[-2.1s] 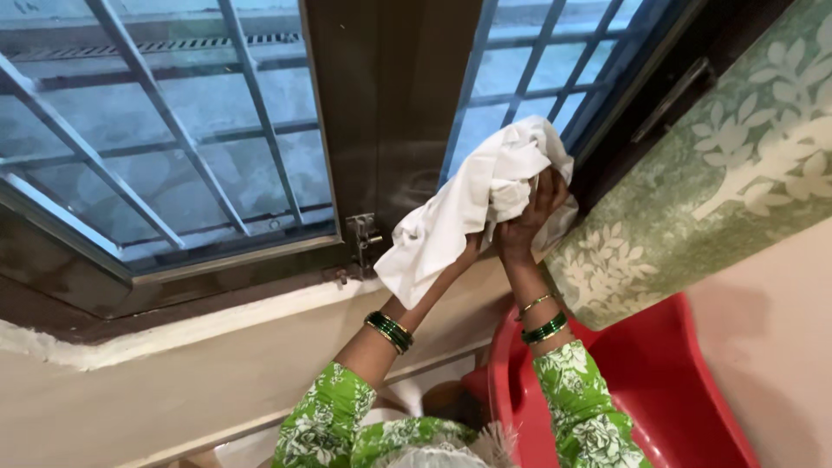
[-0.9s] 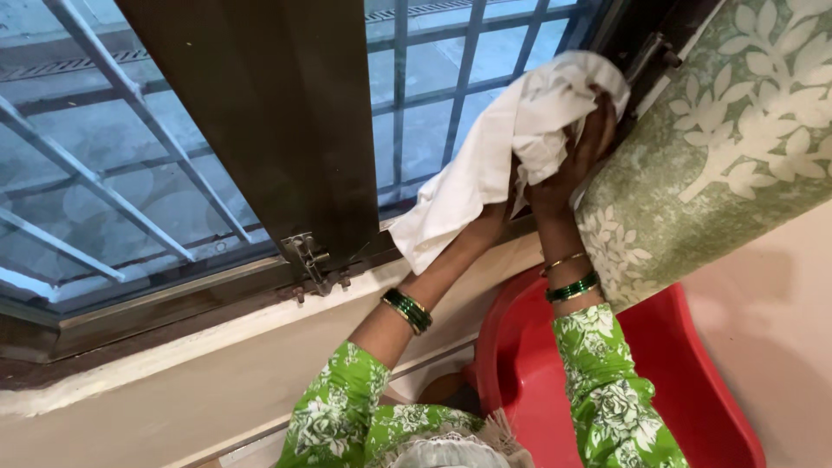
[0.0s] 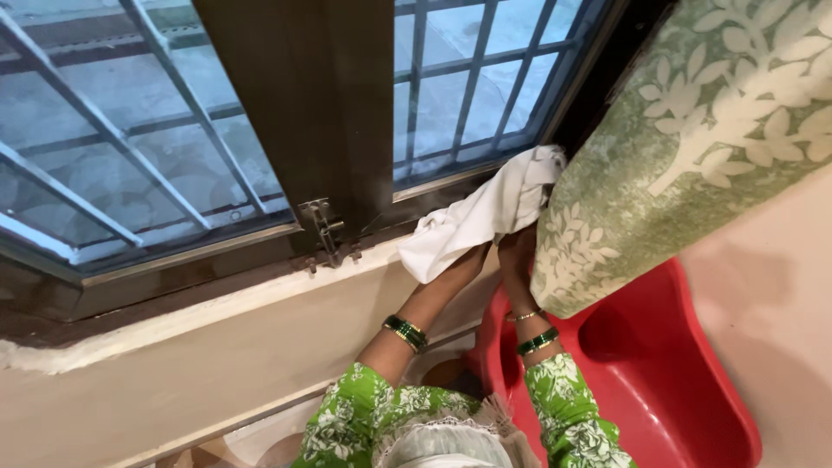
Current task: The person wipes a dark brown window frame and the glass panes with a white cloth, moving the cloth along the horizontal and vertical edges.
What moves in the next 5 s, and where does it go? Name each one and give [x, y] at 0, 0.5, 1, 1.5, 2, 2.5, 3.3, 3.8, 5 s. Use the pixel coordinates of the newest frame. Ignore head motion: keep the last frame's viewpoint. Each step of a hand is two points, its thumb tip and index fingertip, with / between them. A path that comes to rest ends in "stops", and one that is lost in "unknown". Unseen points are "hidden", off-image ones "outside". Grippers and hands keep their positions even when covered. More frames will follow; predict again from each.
white cloth: [487, 211] [421, 230] [407, 233] [329, 225] [321, 258] [292, 203] [272, 223] [126, 154] [102, 223]
left hand: [489, 250]/[486, 230] [418, 272]/[414, 255] [409, 271]/[400, 249] [354, 290]/[300, 272] [355, 280]/[300, 248] [338, 275]/[264, 245] [305, 262]/[268, 239] [177, 203]/[82, 182] [148, 277]/[58, 270]
right hand: [508, 215]/[538, 195] [444, 235]/[474, 208] [435, 240]/[462, 215] [370, 256]/[374, 220] [349, 270]/[355, 253] [323, 229]/[313, 205] [285, 241]/[260, 224] [130, 144]/[116, 112] [117, 275]/[103, 215]

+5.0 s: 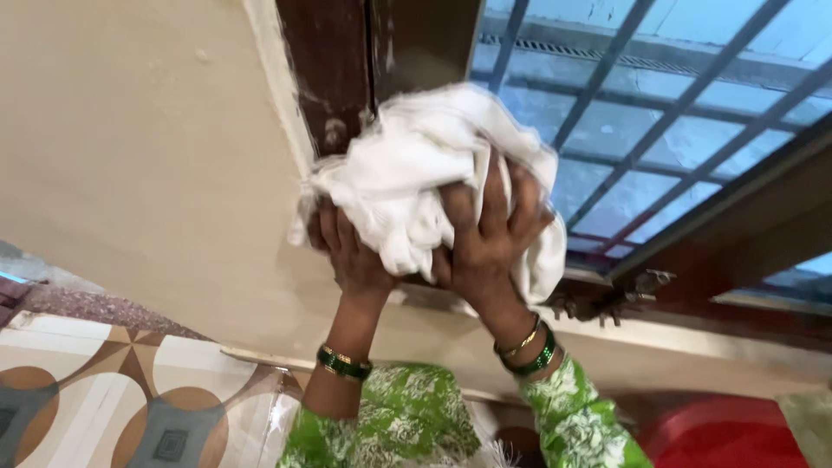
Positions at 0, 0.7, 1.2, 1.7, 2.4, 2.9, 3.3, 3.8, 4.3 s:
white cloth: [422, 175] [400, 233] [541, 144] [527, 225] [632, 173] [591, 226] [574, 223] [743, 211] [664, 249]
left hand: [408, 230]/[361, 196] [413, 267]/[378, 243] [497, 220]/[463, 169] [495, 260]/[469, 230] [561, 233]/[549, 183] [556, 254]/[534, 221] [541, 256]/[526, 228] [669, 247]/[687, 197] [614, 264]/[630, 242]
right hand: [432, 225]/[451, 172] [394, 251]/[402, 235] [566, 220]/[594, 165] [523, 257]/[566, 230] [634, 238]/[697, 199] [578, 257]/[639, 245] [596, 266]/[610, 248] [727, 211]/[816, 186] [737, 232]/[815, 208]

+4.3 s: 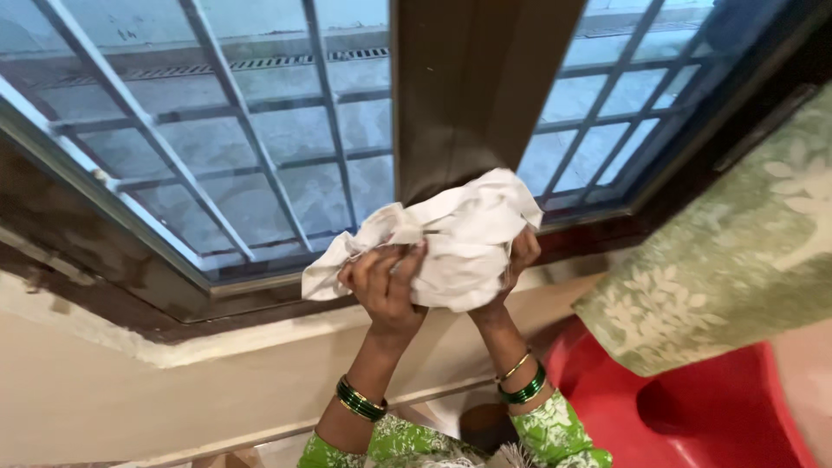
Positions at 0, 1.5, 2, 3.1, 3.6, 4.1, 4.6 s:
white cloth: [449, 241] [677, 118] [633, 184] [492, 243] [478, 248] [449, 289] [375, 267]
left hand: [425, 264]/[421, 243] [656, 183]/[648, 118] [602, 246]/[599, 204] [472, 293]/[458, 278] [456, 282]/[452, 266] [430, 329]/[428, 309] [376, 288]/[347, 273]
right hand: [495, 208]/[534, 173] [689, 118]/[756, 74] [633, 191]/[693, 163] [492, 254]/[538, 222] [463, 238]/[499, 224] [455, 311]/[472, 281] [393, 296]/[389, 266]

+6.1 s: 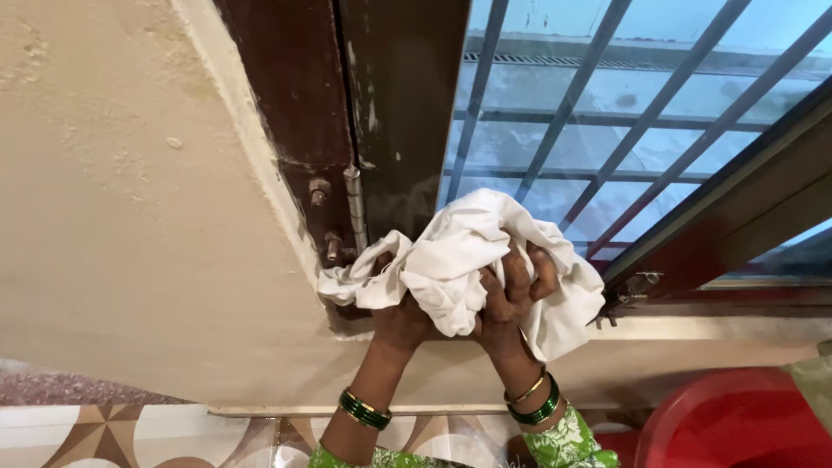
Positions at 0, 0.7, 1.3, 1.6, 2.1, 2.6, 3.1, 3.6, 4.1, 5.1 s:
white cloth: [462, 260] [436, 295] [424, 279] [414, 278] [416, 289] [473, 268] [457, 271] [494, 244] [519, 268] [574, 236]
left hand: [445, 286]/[423, 264] [428, 332]/[402, 308] [424, 303]/[403, 281] [418, 302]/[395, 279] [408, 317]/[378, 291] [465, 303]/[454, 278] [446, 308]/[426, 285] [467, 292]/[454, 263] [492, 292]/[487, 265] [523, 288]/[538, 252]
right hand: [452, 295]/[484, 266] [443, 318]/[446, 293] [400, 309]/[422, 273] [390, 302]/[415, 273] [415, 312]/[436, 281] [447, 269]/[475, 248] [442, 289]/[459, 256] [490, 286]/[525, 241] [505, 274]/[549, 251] [551, 252]/[611, 229]

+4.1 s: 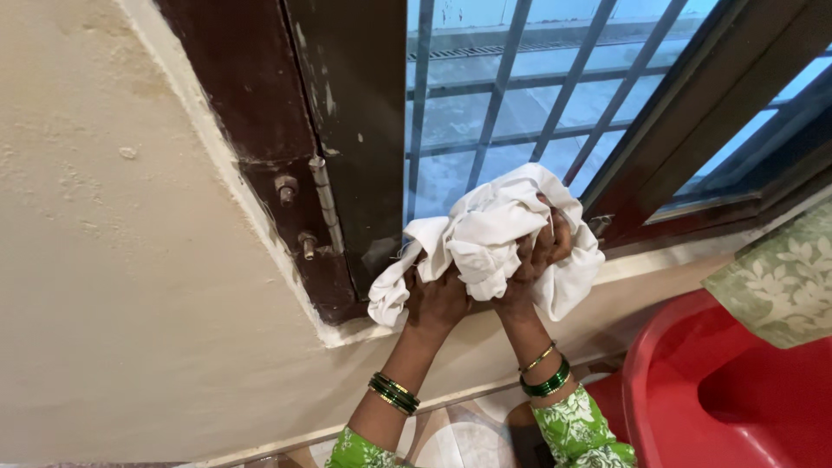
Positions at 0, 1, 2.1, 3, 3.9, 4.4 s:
white cloth: [491, 241] [535, 200] [518, 200] [601, 201] [676, 126] [611, 193]
left hand: [471, 270]/[461, 245] [498, 259]/[506, 221] [496, 271]/[499, 237] [580, 249]/[592, 203] [703, 179]/[711, 118] [625, 243]/[640, 197]
right hand: [480, 248]/[515, 217] [518, 218]/[566, 185] [539, 230]/[562, 210] [610, 205]/[662, 187] [663, 176]/[726, 150] [623, 225]/[670, 209]

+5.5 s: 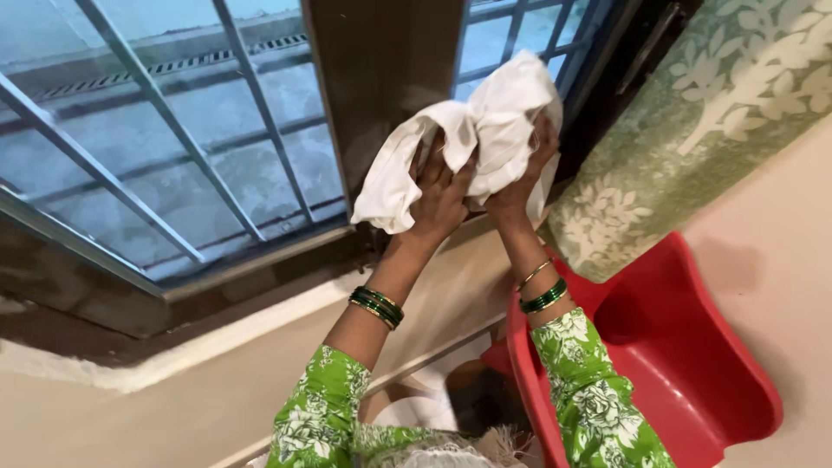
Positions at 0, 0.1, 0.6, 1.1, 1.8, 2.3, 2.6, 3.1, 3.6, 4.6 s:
white cloth: [471, 137] [468, 148] [514, 46] [527, 82] [510, 132] [506, 142] [502, 148] [486, 176] [438, 218] [457, 237]
left hand: [465, 185]/[474, 147] [465, 196]/[467, 156] [522, 91]/[528, 38] [519, 131]/[524, 90] [505, 167]/[517, 141] [510, 171]/[516, 147] [507, 180]/[516, 159] [489, 205]/[501, 184] [431, 259]/[434, 239] [475, 277]/[463, 255]
right hand: [494, 145]/[521, 112] [491, 157]/[513, 123] [576, 49]/outside [556, 84]/[598, 39] [524, 153]/[557, 117] [526, 139]/[559, 107] [525, 143]/[559, 114] [507, 190]/[536, 162] [455, 236]/[478, 208] [495, 240]/[484, 215]

